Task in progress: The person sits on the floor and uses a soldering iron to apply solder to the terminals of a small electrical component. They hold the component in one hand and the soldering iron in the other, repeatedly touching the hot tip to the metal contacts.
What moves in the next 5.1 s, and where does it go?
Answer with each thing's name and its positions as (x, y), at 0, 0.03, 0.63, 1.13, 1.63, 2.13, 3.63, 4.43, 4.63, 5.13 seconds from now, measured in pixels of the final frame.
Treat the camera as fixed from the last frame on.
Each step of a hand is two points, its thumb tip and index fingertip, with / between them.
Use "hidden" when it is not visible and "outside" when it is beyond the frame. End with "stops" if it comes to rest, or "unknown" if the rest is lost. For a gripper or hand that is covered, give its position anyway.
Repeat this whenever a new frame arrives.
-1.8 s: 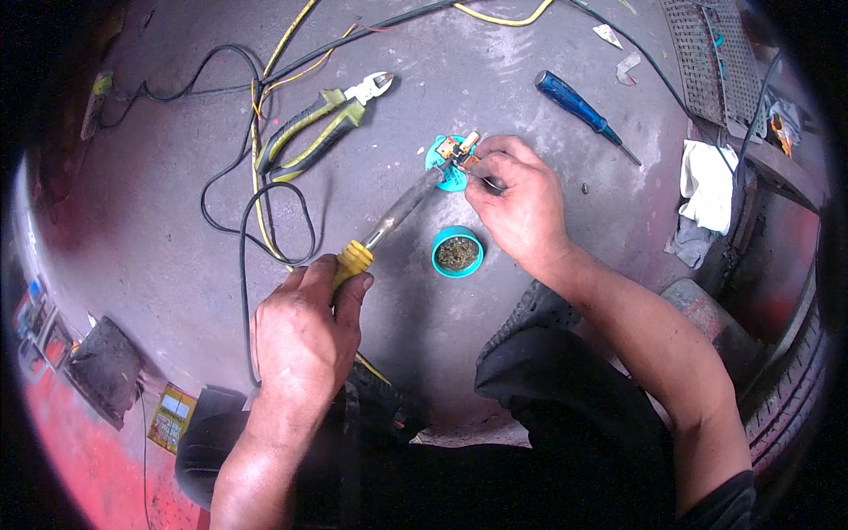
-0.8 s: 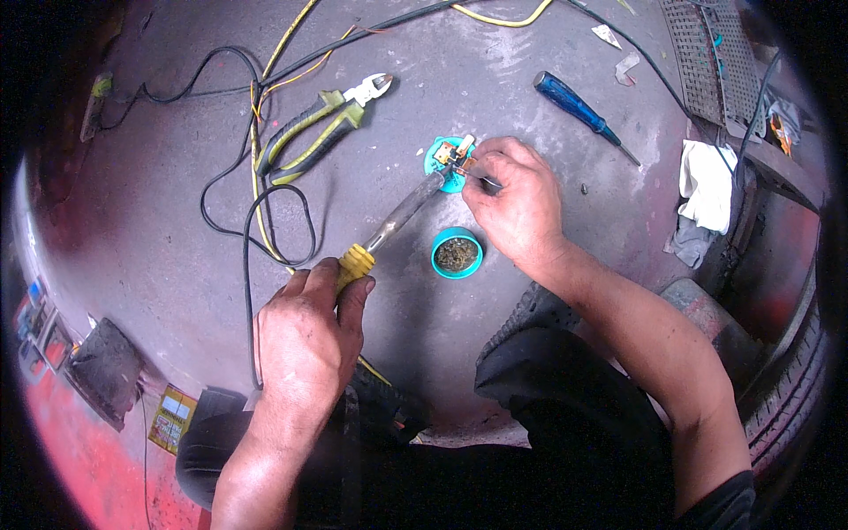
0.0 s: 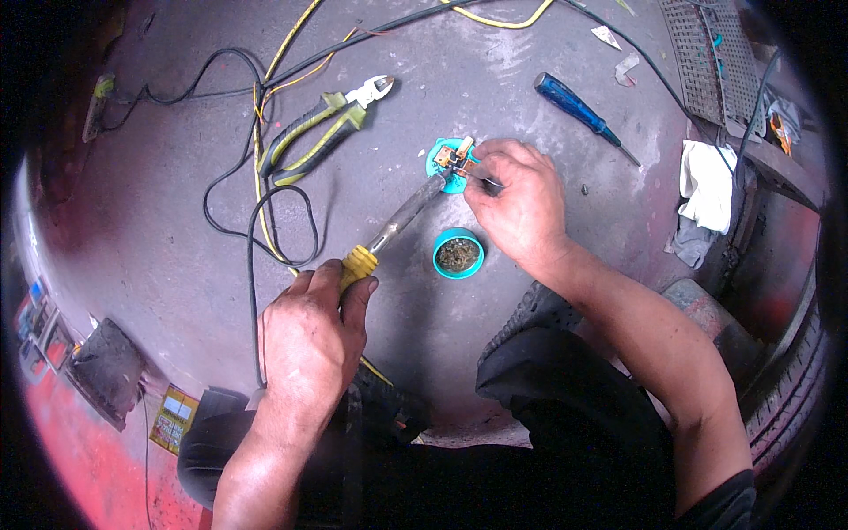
soldering iron with yellow handle: (371, 249) (372, 250) (333, 260) (363, 265) (365, 265) (378, 278) (377, 255) stops
left hand: (367, 286)/(337, 272) (368, 286)/(337, 273) (328, 301)/(301, 285) (355, 305)/(329, 283) (358, 307)/(331, 298) (386, 336)/(373, 333) (370, 292)/(343, 289) stops
right hand: (475, 183)/(476, 173) (475, 183)/(477, 172) (490, 167)/(480, 147) (510, 218)/(506, 200) (482, 253)/(486, 250) (402, 341)/(407, 335) (485, 180)/(486, 173) stops

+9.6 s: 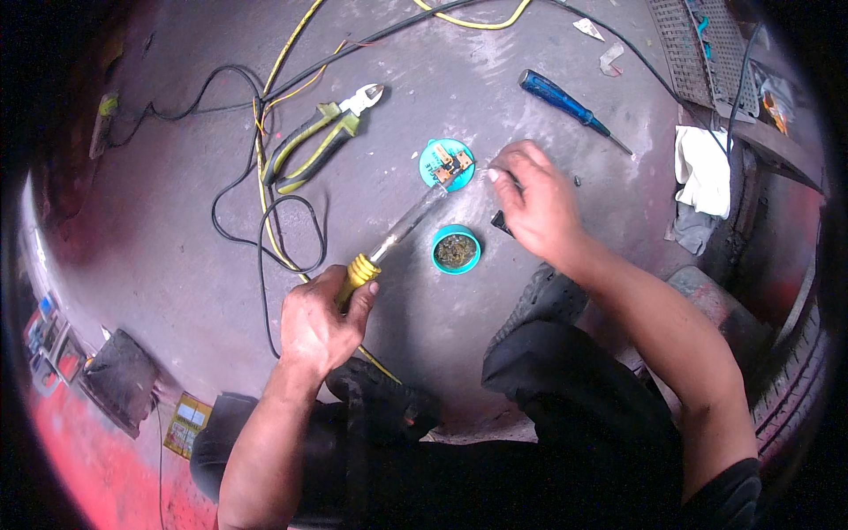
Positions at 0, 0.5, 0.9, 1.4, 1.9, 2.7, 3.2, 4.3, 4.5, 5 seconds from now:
right hand: (495, 172)/(499, 164) (484, 174)/(490, 148) (472, 165)/(468, 147) (475, 166)/(474, 155) (473, 165)/(477, 156) stops

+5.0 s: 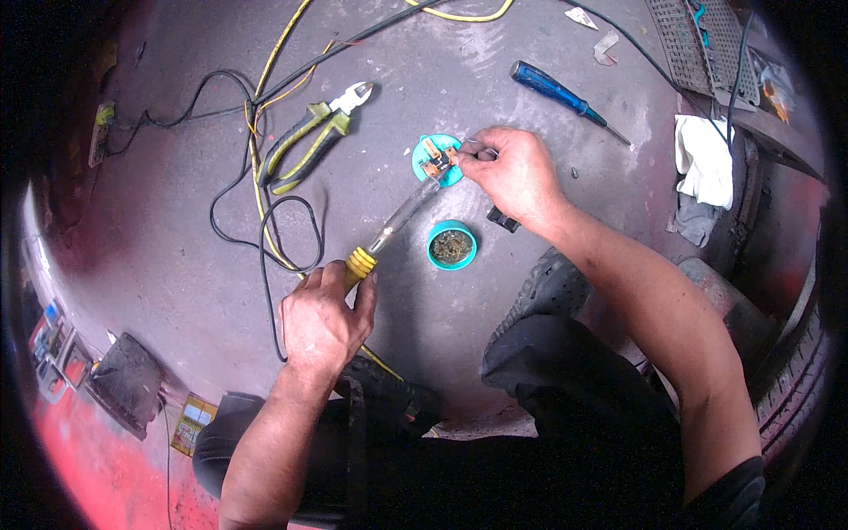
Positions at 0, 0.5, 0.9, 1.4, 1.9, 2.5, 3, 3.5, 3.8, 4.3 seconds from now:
soldering iron with yellow handle: (371, 249) (349, 255) (356, 262) (369, 258) stops
short piece of solder wire: (472, 154) (476, 167) (476, 165) (465, 170) stops
left hand: (367, 278)/(343, 279) (349, 286)/(326, 288) (353, 292)/(330, 288) (367, 289)/(342, 286) stops
right hand: (461, 160)/(475, 151) (468, 169)/(469, 153) (465, 173)/(471, 162) (456, 177)/(467, 167) (456, 175)/(467, 166) (459, 175)/(465, 160) (461, 174)/(466, 162) stops

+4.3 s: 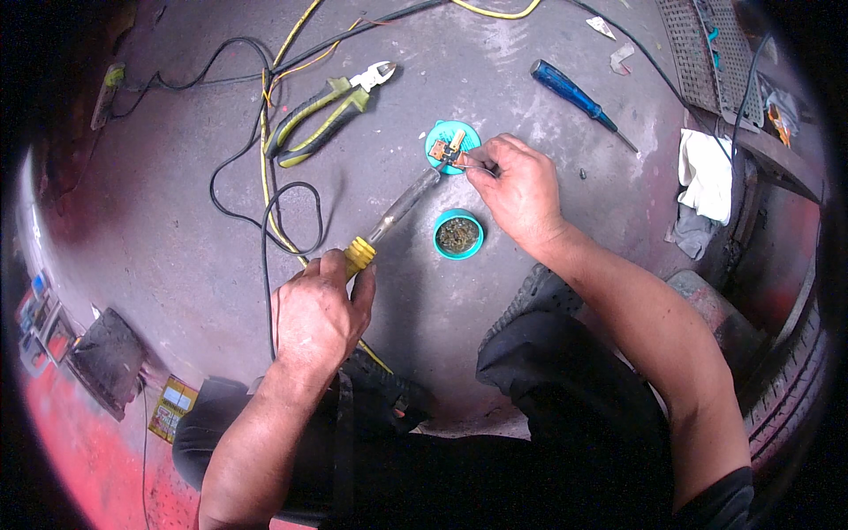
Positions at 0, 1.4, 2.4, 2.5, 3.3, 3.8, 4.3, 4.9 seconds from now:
soldering iron with yellow handle: (371, 240) (360, 253) (360, 247) (361, 245) (366, 240) stops
left hand: (366, 272)/(338, 273) (351, 290)/(324, 280) (350, 284)/(323, 277) (352, 284)/(325, 275) (359, 276)/(329, 274) stops
right hand: (470, 171)/(477, 157) (484, 189)/(482, 181) (475, 169)/(489, 182) (470, 164)/(487, 178) (464, 163)/(473, 170) (462, 164)/(468, 167) stops

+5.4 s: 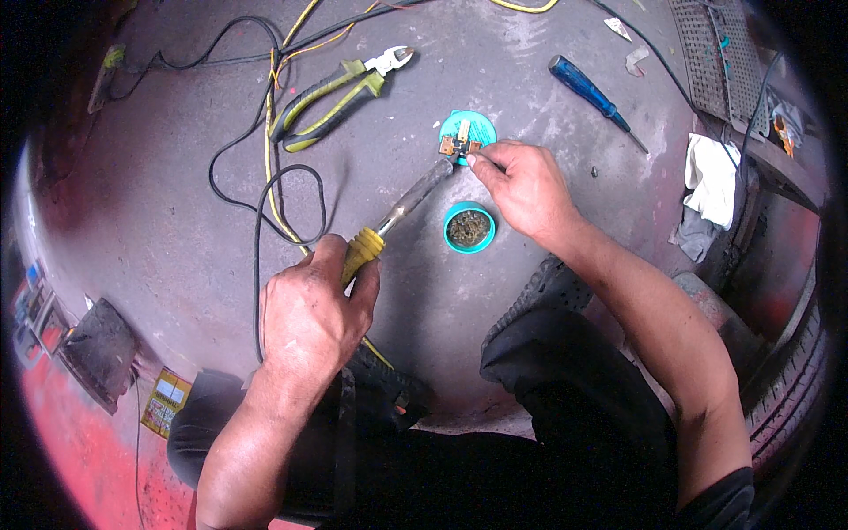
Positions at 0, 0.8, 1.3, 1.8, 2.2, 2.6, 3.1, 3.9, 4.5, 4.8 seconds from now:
soldering iron with yellow handle: (380, 232) (377, 236) (375, 236) (375, 235) (374, 235) (373, 234) (373, 234) (371, 234) stops

